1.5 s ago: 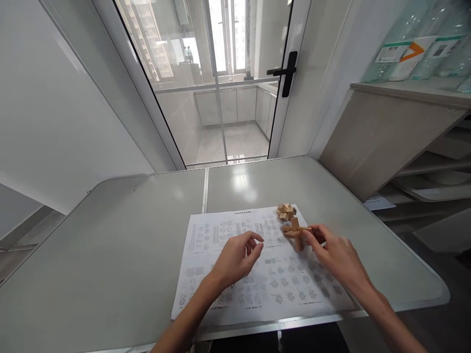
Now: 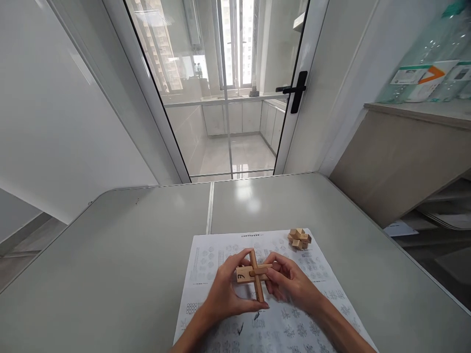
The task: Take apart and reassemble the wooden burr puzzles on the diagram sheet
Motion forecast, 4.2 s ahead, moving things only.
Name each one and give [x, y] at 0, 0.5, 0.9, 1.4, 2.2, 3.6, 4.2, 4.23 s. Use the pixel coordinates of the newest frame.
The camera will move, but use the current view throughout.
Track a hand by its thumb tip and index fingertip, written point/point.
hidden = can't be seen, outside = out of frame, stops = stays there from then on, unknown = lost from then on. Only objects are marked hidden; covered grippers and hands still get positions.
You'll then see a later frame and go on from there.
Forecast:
flat wooden slat with side notch: [256, 277] [256, 279] [259, 272] [257, 271] [251, 268] [250, 265] [214, 243] [213, 243]
flat wooden slat with side notch: [244, 275] [242, 278] [258, 258] [256, 261] [248, 263] [259, 271] stops
flat wooden slat with closed slot: [262, 271] [263, 277] [264, 263] [263, 263] [259, 267] [264, 264] stops
left hand: [265, 312]/[252, 251] [269, 316]/[253, 250] [265, 315]/[244, 238] [263, 300]/[246, 241] [255, 295]/[241, 241] [255, 290]/[244, 244] [223, 248]/[205, 231] [222, 249]/[204, 231]
right hand: [267, 269]/[267, 275] [267, 274]/[272, 273] [265, 266]/[274, 272] [265, 267]/[272, 272] [261, 270]/[265, 274] [267, 264]/[263, 268] [271, 252]/[267, 259] [271, 252]/[267, 259]

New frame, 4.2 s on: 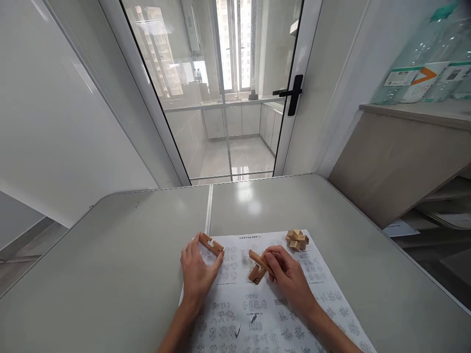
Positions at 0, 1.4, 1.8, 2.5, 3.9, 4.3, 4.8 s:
flat wooden slat with side notch: [256, 275] [247, 272] [254, 267] [255, 270] [247, 270] [209, 266] [203, 257]
flat wooden slat with closed slot: [261, 262] [256, 273] [259, 269] [266, 272] [273, 260] [264, 262] [264, 264]
left hand: [219, 250]/[202, 233] [258, 296]/[248, 255] [244, 266]/[250, 260] [243, 266]/[250, 259] [233, 255]/[235, 269] [206, 249]/[204, 260] [197, 243]/[193, 249]
right hand: [267, 253]/[264, 260] [261, 267]/[261, 266] [267, 263]/[254, 260] [273, 265]/[259, 262] [272, 253]/[265, 254] [266, 260]/[258, 261] [265, 262]/[258, 264]

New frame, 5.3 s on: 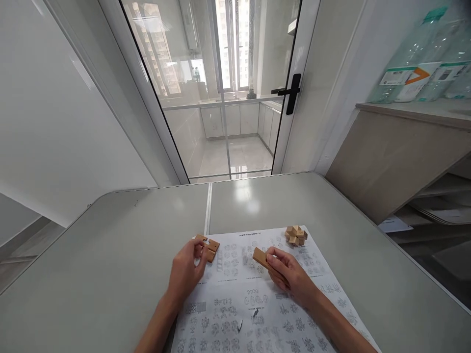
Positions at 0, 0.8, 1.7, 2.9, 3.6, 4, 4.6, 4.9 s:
flat wooden slat with closed slot: [266, 264] [243, 276] [197, 262] [196, 261] [195, 255] stops
notched wooden burr block: [296, 235] [296, 235] [296, 235] [296, 235] [296, 235] [296, 235] [273, 242] [264, 260]
left hand: [206, 247]/[204, 248] [234, 264]/[232, 271] [194, 244]/[193, 245] [188, 247]/[188, 244] [206, 253]/[210, 252] [241, 264]/[250, 266] [254, 261]/[254, 252] [264, 279]/[258, 241]
right hand: [266, 256]/[270, 268] [250, 291]/[237, 272] [294, 239]/[288, 258] [275, 248]/[282, 263] [280, 238]/[290, 222] [278, 240]/[290, 224] [284, 238]/[280, 245] [279, 254]/[278, 265]

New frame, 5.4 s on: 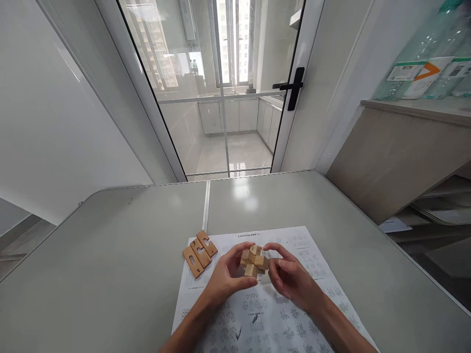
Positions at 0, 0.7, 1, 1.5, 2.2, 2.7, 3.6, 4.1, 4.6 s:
notched wooden burr block: [254, 261] [254, 257] [250, 258] [250, 256] [255, 258] [255, 259] [254, 264] [259, 269] [262, 260]
left hand: [257, 284]/[254, 246] [260, 285]/[256, 241] [261, 278]/[251, 246] [261, 273]/[250, 248] [258, 263]/[259, 253] [257, 263]/[259, 256] [252, 261]/[258, 257] [253, 261]/[263, 257] [258, 267]/[257, 247]
right hand: [276, 260]/[264, 252] [261, 264]/[265, 266] [258, 266]/[255, 256] [262, 259]/[258, 256] [263, 257]/[260, 259] [266, 264]/[260, 258] [263, 271]/[257, 263] [251, 283]/[253, 251] [257, 273]/[256, 251]

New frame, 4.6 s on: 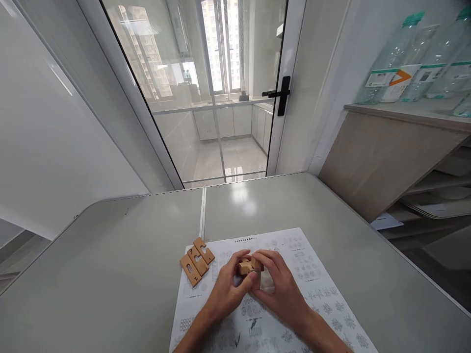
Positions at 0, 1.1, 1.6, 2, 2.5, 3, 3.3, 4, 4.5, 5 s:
notched wooden burr block: [255, 265] [251, 274] [251, 275] [252, 276] [252, 276] [252, 276] [252, 276] [252, 276] [251, 267] [253, 280]
notched wooden burr block: hidden [238, 262] [246, 270] [245, 267] [247, 266] [269, 259] [265, 275] [261, 271] [258, 269] [259, 273]
notched wooden burr block: hidden [230, 262] [238, 271] [239, 272] [240, 274] [241, 275] [241, 276] [242, 275] [243, 268] [247, 280]
left hand: [254, 272]/[253, 252] [225, 248]/[237, 251] [237, 256]/[242, 253] [242, 265]/[244, 256] [248, 280]/[248, 270] [253, 286]/[246, 268] [248, 285]/[245, 266] [246, 280]/[246, 252] [250, 283]/[248, 249] [255, 294]/[255, 259]
right hand: [254, 278]/[251, 256] [250, 281]/[250, 251] [254, 278]/[248, 269] [259, 270]/[250, 263] [259, 267]/[255, 270] [278, 247]/[274, 258] [266, 255]/[273, 270] [264, 259]/[261, 256] [261, 267]/[252, 254] [261, 264]/[253, 255]

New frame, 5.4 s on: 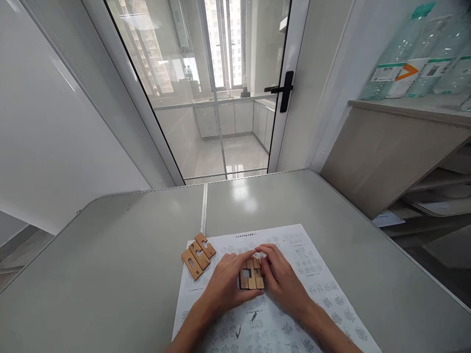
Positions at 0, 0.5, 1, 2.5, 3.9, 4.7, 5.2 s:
notched wooden burr block: [251, 274] [244, 260] [216, 242] stops
notched wooden burr block: [258, 274] [250, 258] [221, 238] stops
notched wooden burr block: [244, 276] [237, 264] [210, 246] stops
left hand: [259, 295]/[257, 255] [250, 273]/[244, 245] [221, 245]/[210, 231] [251, 279]/[250, 288] stops
right hand: [266, 259]/[253, 253] [266, 259]/[255, 252] [263, 261]/[255, 255] [261, 264]/[254, 263] stops

